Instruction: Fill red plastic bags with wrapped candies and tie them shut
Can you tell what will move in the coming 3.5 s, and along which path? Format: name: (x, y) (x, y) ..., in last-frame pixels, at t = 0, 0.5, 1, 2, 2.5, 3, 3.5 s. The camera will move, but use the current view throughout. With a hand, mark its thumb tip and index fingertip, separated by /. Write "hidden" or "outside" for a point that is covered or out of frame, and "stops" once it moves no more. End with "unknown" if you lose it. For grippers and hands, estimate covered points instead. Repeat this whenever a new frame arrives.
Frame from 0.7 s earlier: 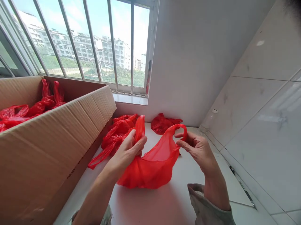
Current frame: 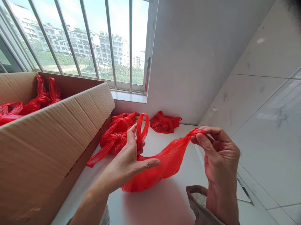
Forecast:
red plastic bag of candies: (155, 167) (159, 185) (142, 184) (150, 180) (154, 164) (153, 164) (151, 171)
left hand: (158, 158)/(140, 125) (166, 166)/(160, 181) (162, 151)/(164, 161) (150, 149)/(141, 155) (129, 156)/(118, 167) (129, 156)/(114, 174) (135, 174)/(128, 175)
right hand: (197, 134)/(199, 134) (160, 166)/(159, 160) (161, 178)/(160, 180) (162, 151)/(163, 157) (180, 139)/(185, 148) (180, 142)/(184, 150) (174, 145)/(170, 143)

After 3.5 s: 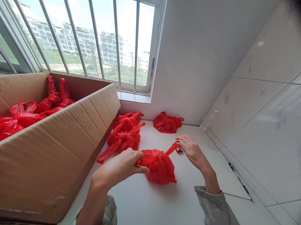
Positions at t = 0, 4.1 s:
red plastic bag of candies: (159, 167) (45, 134)
left hand: (145, 168)/(138, 170) outside
right hand: (179, 143)/(175, 141) (154, 186)/(156, 170)

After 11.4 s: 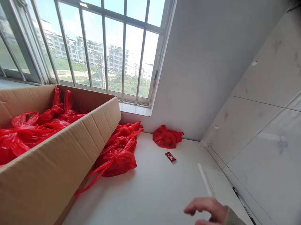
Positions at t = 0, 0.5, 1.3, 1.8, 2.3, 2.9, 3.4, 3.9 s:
red plastic bag of candies: (165, 137) (163, 138) (154, 161) (157, 177) (156, 176) (157, 174) (160, 174) (156, 175)

